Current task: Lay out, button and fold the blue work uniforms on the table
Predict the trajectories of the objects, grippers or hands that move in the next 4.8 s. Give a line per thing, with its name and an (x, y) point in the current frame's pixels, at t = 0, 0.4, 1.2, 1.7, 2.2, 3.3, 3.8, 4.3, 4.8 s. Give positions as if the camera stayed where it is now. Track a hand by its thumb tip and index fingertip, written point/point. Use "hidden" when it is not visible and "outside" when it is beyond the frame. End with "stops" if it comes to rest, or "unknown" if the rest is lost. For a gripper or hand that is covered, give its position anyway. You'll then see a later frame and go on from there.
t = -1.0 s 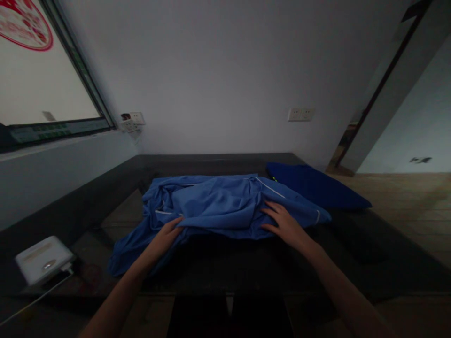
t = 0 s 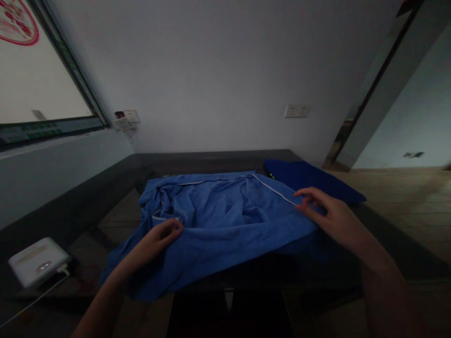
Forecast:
blue short-sleeved work shirt: (218, 223) (223, 231) (220, 226) (219, 227) (227, 215) (228, 221) (225, 227) (226, 230) (231, 228)
left hand: (183, 231)/(184, 233) (185, 242)/(191, 230) unknown
right hand: (295, 207)/(294, 200) (320, 231)/(318, 226) (278, 229)/(275, 222) (223, 213)/(226, 201) (235, 203)/(238, 195) (233, 262)/(226, 259) (237, 289)/(233, 294) (204, 266)/(201, 269) (161, 248)/(155, 235)

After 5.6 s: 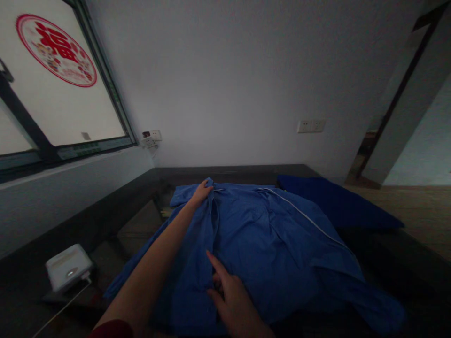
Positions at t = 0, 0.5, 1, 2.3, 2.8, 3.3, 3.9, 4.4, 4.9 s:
blue short-sleeved work shirt: (243, 250) (248, 246) (243, 250) (236, 252) (240, 250) (236, 254) (240, 251) (235, 254) (232, 253)
left hand: (213, 187)/(214, 183) (243, 205)/(243, 203) (159, 231)/(162, 226) (129, 288)/(133, 273) (123, 305)/(136, 268) (170, 252)/(175, 232) (254, 219)/(254, 210) (256, 233)/(258, 220) (274, 251)/(282, 242)
right hand: (212, 292)/(206, 253) (241, 286)/(224, 275) (233, 290)/(228, 274) (221, 305)/(215, 288) (235, 307)/(226, 305) (310, 291)/(304, 284) (360, 307)/(363, 282) (387, 281)/(383, 271) unknown

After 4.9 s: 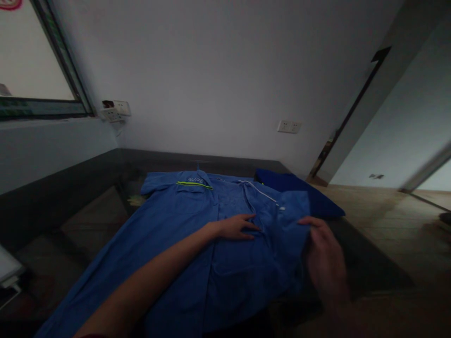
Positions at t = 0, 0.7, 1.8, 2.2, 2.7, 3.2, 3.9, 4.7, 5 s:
blue short-sleeved work shirt: (211, 242) (201, 246) (202, 242) (200, 239) (196, 232) (200, 232) (199, 234) (210, 231) (212, 235)
left hand: (253, 238)/(260, 230) (239, 212)/(233, 193) (226, 209)/(225, 197) (226, 206)/(223, 197) (219, 196)/(216, 190) unknown

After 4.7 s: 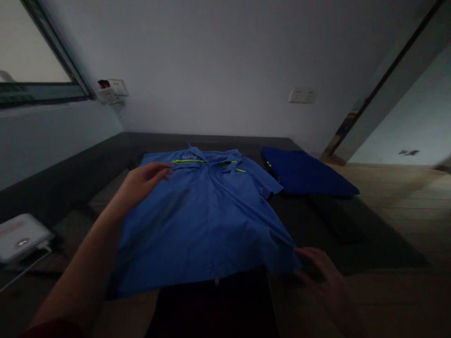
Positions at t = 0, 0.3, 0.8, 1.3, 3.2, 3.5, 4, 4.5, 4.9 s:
left hand: (167, 173)/(172, 170) (134, 270)/(139, 249) (99, 281)/(116, 261) (87, 268)/(101, 258) (66, 284)/(81, 273) (133, 198)/(130, 196) (137, 182)/(135, 183) (175, 175)/(177, 168) (180, 170)/(177, 165)
right hand: (299, 267)/(296, 253) (295, 266)/(290, 247) (288, 247)/(292, 237) (307, 248)/(313, 243) (301, 258)/(306, 243) (276, 234)/(276, 220) (185, 252)/(187, 226) unknown

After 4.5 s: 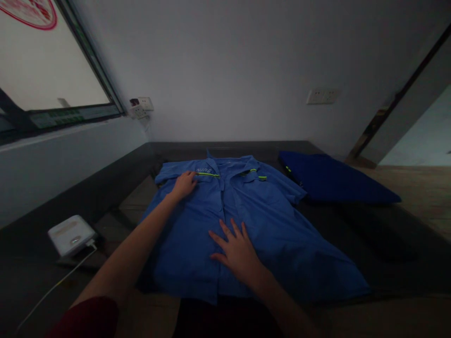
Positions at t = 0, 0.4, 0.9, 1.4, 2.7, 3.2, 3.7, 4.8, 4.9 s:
left hand: (196, 181)/(197, 175) (200, 176)/(196, 171) (192, 168)/(186, 161) (242, 176)/(241, 174) (225, 169)/(225, 160) (297, 220)/(305, 215) (317, 250)/(313, 246) (242, 209)/(248, 202) (237, 209)/(244, 201)

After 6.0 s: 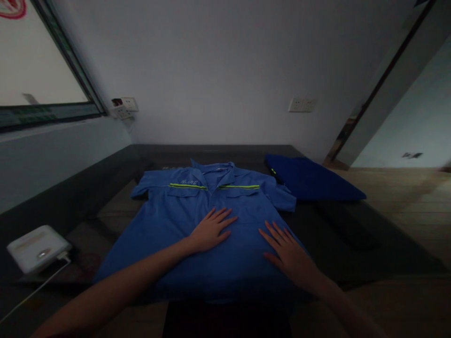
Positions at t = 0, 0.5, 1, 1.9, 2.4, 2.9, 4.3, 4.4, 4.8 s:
blue short-sleeved work shirt: (211, 231) (212, 235) (213, 232) (211, 227) (211, 223) stops
left hand: (230, 234)/(238, 219) (221, 224)/(228, 215) (207, 194)/(214, 192) (212, 180)/(212, 181) (208, 173)/(210, 170) (199, 165)/(200, 161) (200, 161)/(196, 172) (198, 160)/(195, 171) (196, 168)/(196, 168)

